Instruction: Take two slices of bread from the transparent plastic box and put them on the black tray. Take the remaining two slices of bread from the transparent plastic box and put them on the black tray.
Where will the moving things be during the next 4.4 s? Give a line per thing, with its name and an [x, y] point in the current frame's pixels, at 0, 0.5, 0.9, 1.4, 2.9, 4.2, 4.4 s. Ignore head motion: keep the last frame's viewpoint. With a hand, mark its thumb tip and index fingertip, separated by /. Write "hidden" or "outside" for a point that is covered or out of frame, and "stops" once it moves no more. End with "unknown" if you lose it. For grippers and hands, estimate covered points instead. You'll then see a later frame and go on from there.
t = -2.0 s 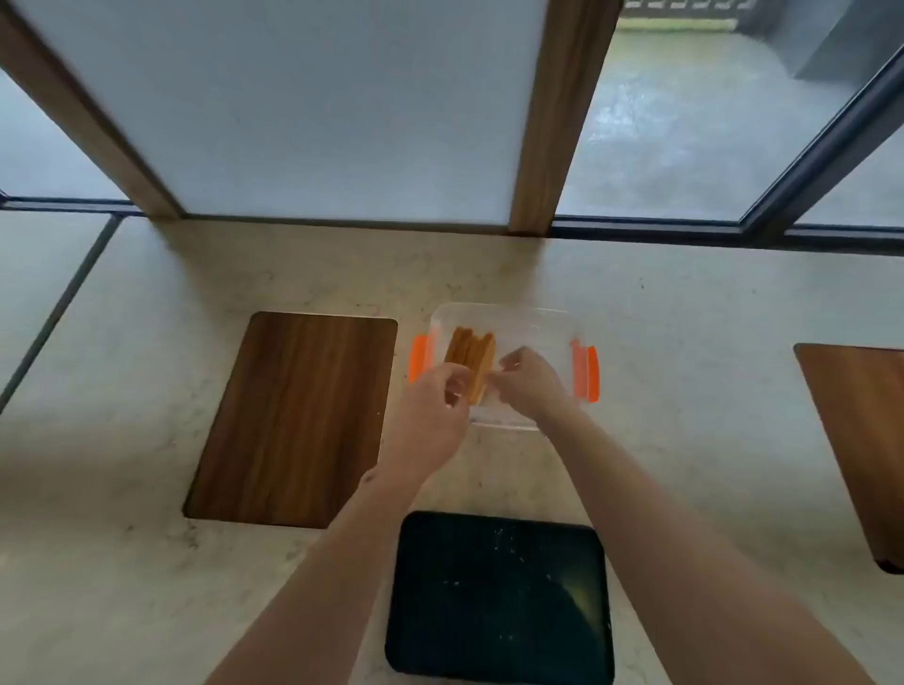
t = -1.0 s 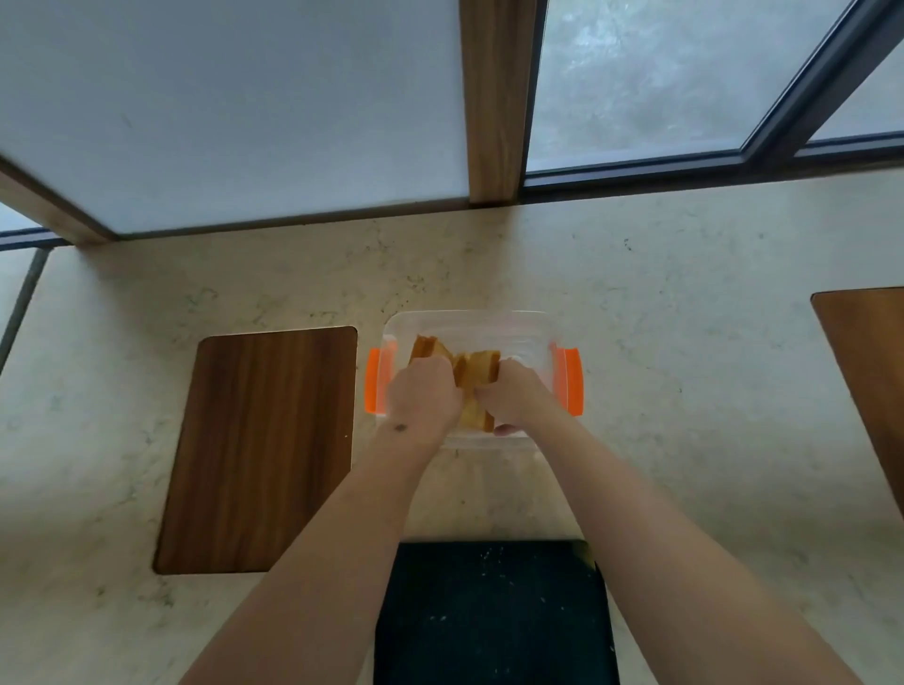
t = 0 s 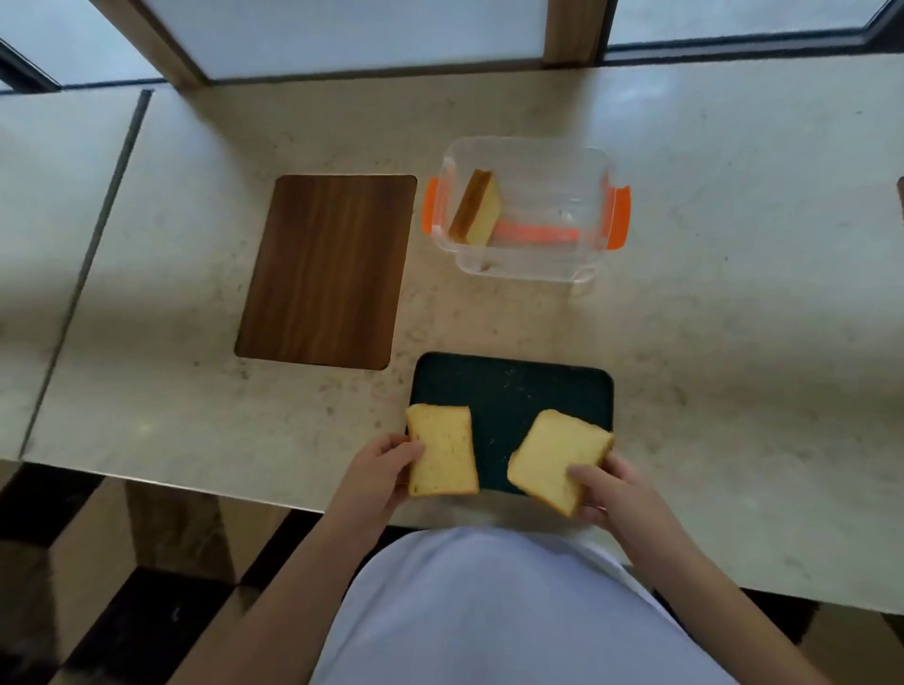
slice of bread: [442, 449] [439, 406] [425, 405] stops
slice of bread: [559, 460] [484, 444] [455, 414] [458, 390] stops
slice of bread: [468, 206] [468, 206] [468, 206] [468, 206] [510, 226] [531, 169] [497, 193]
slice of bread: [482, 210] [482, 210] [482, 210] [482, 210] [526, 226] [549, 166] [560, 204]
left hand: [423, 446]/[425, 447] [428, 397]/[429, 397] [403, 410]/[400, 413] [451, 213]/[462, 224] [489, 208]/[469, 175] [519, 180]/[515, 159] [476, 178]/[482, 144]
right hand: [569, 470]/[567, 451] [500, 440]/[496, 426] [475, 416]/[475, 406] [497, 270]/[496, 273] [501, 214]/[506, 232] [521, 172]/[523, 185] [556, 192]/[560, 198]

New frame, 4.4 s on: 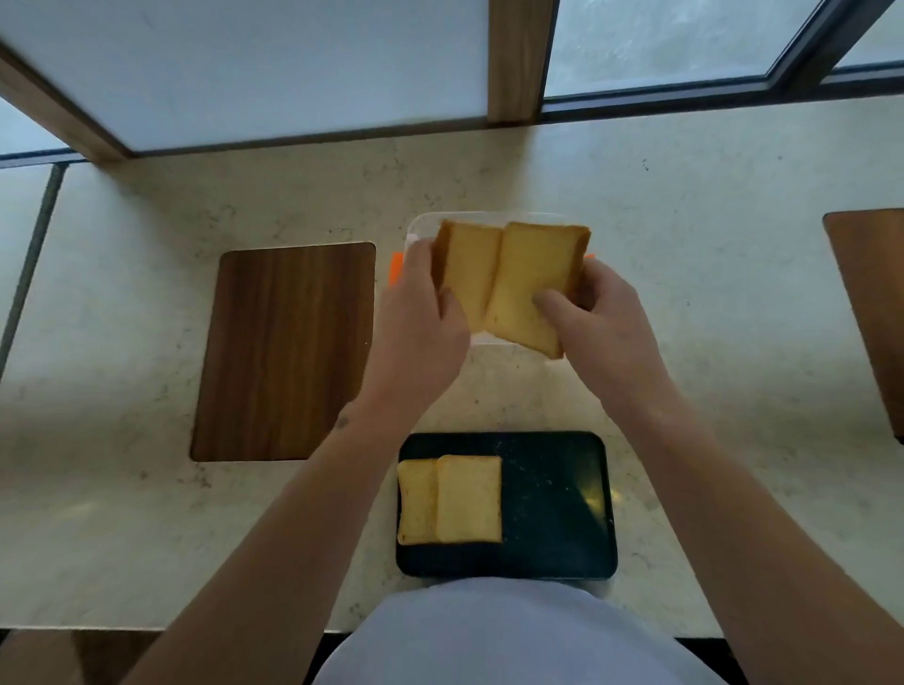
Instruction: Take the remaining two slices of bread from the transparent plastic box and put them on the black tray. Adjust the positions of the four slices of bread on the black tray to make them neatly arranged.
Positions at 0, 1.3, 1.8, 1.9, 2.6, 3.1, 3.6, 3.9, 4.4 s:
slice of bread: [418, 501] [418, 501] [418, 501] [418, 501] [418, 501] [411, 486] [404, 512] [398, 510] hidden
slice of bread: [469, 499] [469, 499] [469, 499] [469, 499] [469, 499] [469, 499] [423, 489] [420, 488] hidden
slice of bread: [468, 273] [491, 520] [477, 490] [475, 485] [489, 479] [460, 512] [427, 525] [421, 525] [431, 523]
slice of bread: [535, 285] [562, 491] [560, 490] [557, 490] [572, 455] [564, 490] stops
left hand: [455, 283]/[457, 248] [464, 523]/[465, 509] [525, 534]/[526, 511] [524, 532]/[521, 505] [515, 555]/[505, 509] [429, 516]/[434, 504] [405, 521]/[412, 529] [404, 519]/[407, 519] [415, 506]/[425, 497]
right hand: [540, 293]/[541, 293] [576, 495]/[586, 462] [575, 502]/[584, 476] [574, 498]/[583, 473] [525, 489]/[520, 464] [480, 494]/[487, 475] [450, 505]/[451, 491] [449, 504]/[455, 476] [451, 510]/[459, 493]

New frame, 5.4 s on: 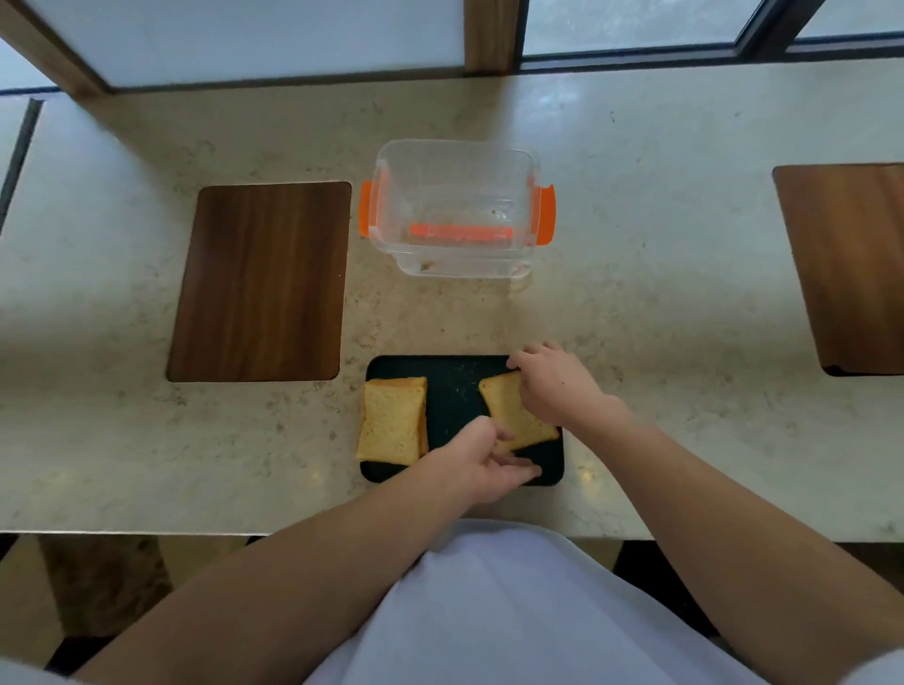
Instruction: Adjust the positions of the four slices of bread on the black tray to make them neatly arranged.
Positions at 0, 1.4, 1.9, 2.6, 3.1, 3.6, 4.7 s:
slice of bread: [391, 421] [391, 421] [391, 421] [391, 421] [389, 420] [390, 426] [517, 453]
slice of bread: [517, 410] [519, 389] stops
left hand: [518, 444]/[511, 453] [486, 387]/[486, 379] [487, 387]/[487, 373] [396, 423]/[405, 417] [382, 428]/[373, 421] [377, 426]/[363, 410] [482, 452]/[466, 433]
right hand: [532, 376]/[508, 360] [556, 396]/[552, 399] [551, 393]/[549, 394] [501, 419]/[501, 415] [418, 438]/[422, 437] [400, 444]/[417, 441] [536, 470]/[529, 478]

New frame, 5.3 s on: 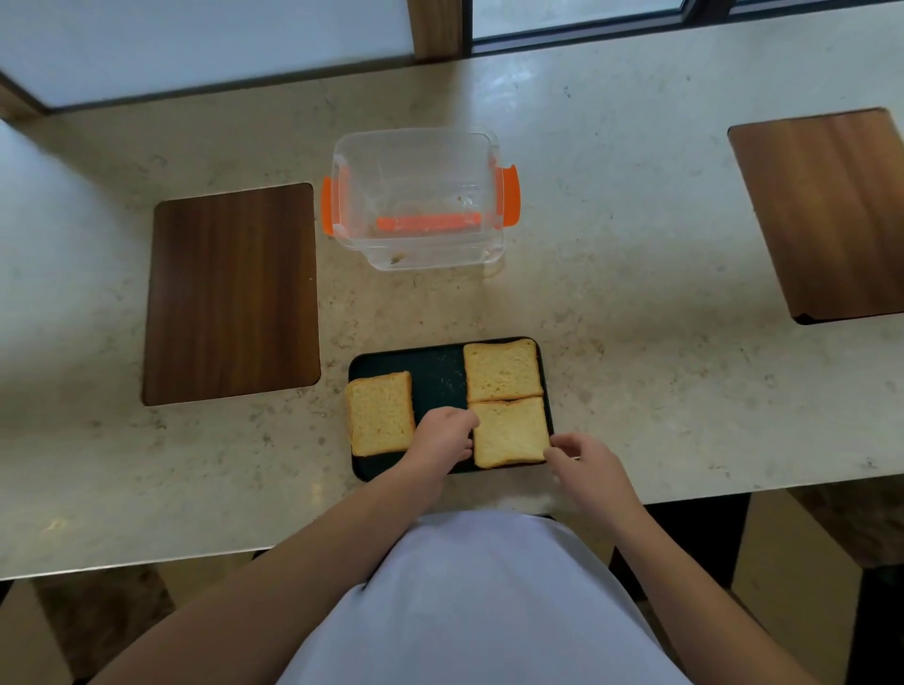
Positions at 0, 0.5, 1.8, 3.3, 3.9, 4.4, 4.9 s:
slice of bread: hidden hidden [364, 389] [385, 416] [411, 412] stops
slice of bread: [380, 414] [380, 414] [371, 419] [416, 412] [469, 396] [468, 396] [496, 391]
slice of bread: [510, 432] [508, 431] [341, 443] stops
left hand: [470, 424]/[476, 423] [484, 453]/[470, 447] [360, 414]/[363, 411] [370, 419]/[372, 391] [373, 424]/[377, 418] [378, 423]/[381, 415] [382, 420]/[377, 409]
right hand: [550, 449]/[550, 434] [541, 451]/[545, 432] [382, 407]/[410, 389] [440, 417]/[452, 418] [494, 404]/[493, 400] [465, 403]/[474, 380] [419, 418]/[438, 380]

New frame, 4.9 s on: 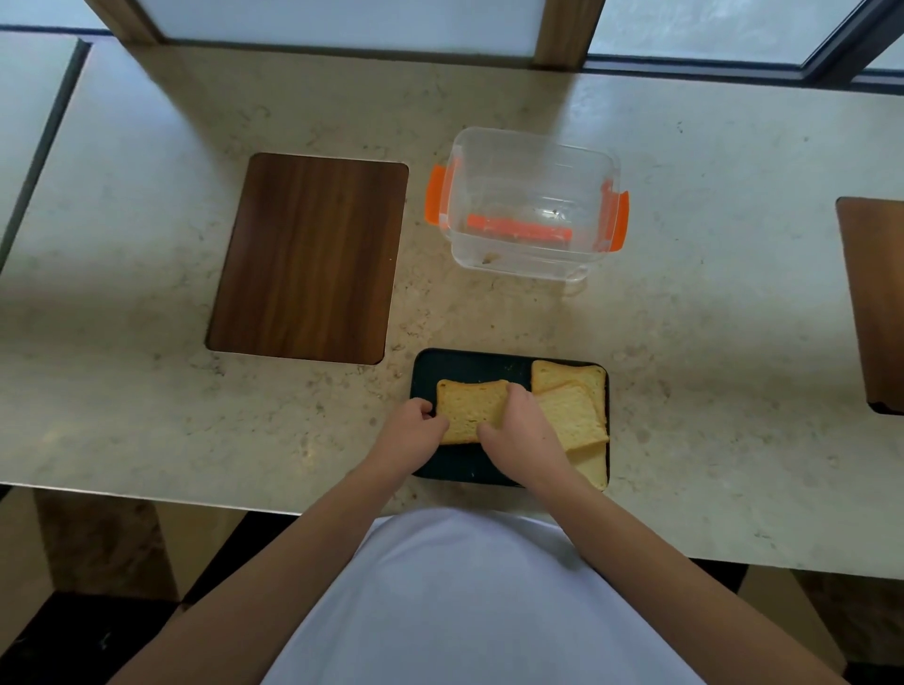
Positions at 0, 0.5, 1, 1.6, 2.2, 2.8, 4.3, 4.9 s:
slice of bread: [470, 410] [462, 401] [454, 382] stops
slice of bread: [568, 417] [568, 417] [568, 417] [568, 417] [568, 417] [568, 417] [580, 429] [540, 429]
left hand: [444, 416]/[436, 403] [442, 409]/[438, 414] [430, 393]/[417, 397] [431, 385]/[427, 383] [431, 397]/[430, 397] [438, 421]/[447, 378] [565, 395]/[578, 387] [532, 410]/[522, 396]
right hand: [483, 422]/[505, 389] [474, 410]/[495, 382] [466, 388]/[489, 363] [465, 417]/[483, 392] [468, 411]/[486, 389] [477, 427]/[474, 380] [576, 452]/[562, 467] [562, 439]/[560, 444]

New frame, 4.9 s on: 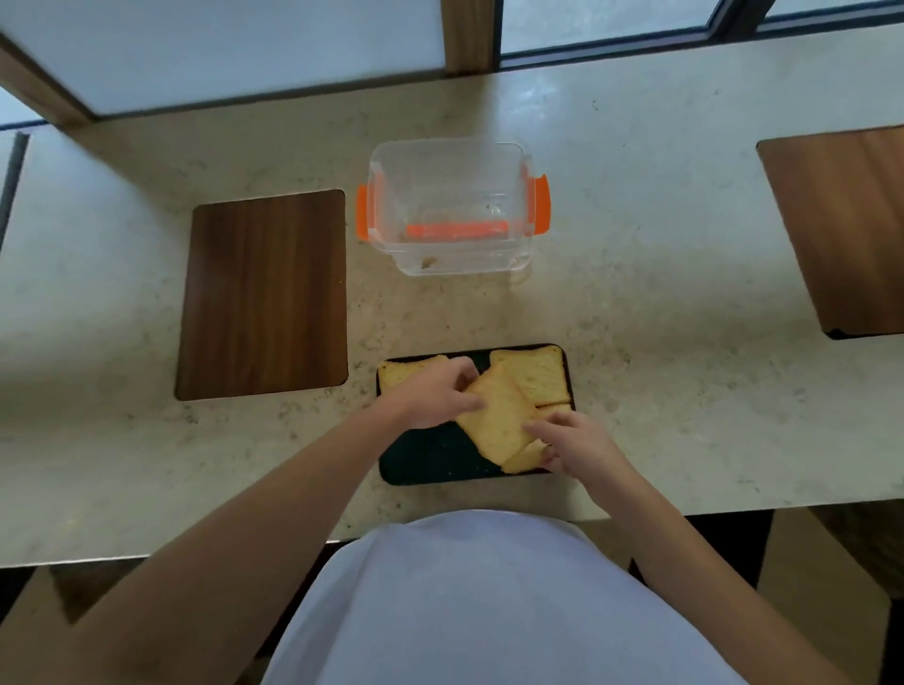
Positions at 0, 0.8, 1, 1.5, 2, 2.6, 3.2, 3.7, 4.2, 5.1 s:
slice of bread: [496, 415] [421, 452] [417, 450] stops
left hand: [488, 398]/[479, 387] [391, 454]/[387, 450] [393, 453]/[386, 449] [387, 459]/[380, 445] [391, 423]/[375, 448] [389, 412]/[368, 427] [375, 424]/[374, 429] [380, 427]/[386, 416] [383, 433]/[387, 416] [386, 383]/[398, 389]
right hand: [522, 421]/[523, 427] [456, 435]/[462, 435] [450, 430]/[455, 427] [452, 436]/[457, 425] [447, 434]/[461, 441] [444, 434]/[450, 428] [443, 415]/[440, 394] [437, 382]/[453, 375] [438, 370]/[438, 366] [448, 370]/[449, 364]

